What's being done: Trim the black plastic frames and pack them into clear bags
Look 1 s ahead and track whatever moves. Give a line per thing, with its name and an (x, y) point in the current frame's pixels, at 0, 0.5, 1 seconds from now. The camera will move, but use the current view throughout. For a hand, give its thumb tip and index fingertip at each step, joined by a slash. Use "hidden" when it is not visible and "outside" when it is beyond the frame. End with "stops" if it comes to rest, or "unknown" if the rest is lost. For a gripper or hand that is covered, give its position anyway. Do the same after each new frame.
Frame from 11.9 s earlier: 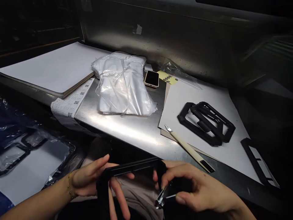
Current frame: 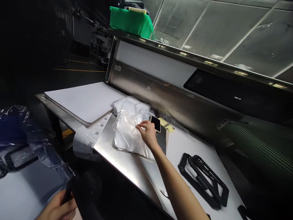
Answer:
clear plastic bag: (130, 127) (112, 165) outside
right hand: (136, 125)/(137, 124) (105, 181)/(106, 191) outside

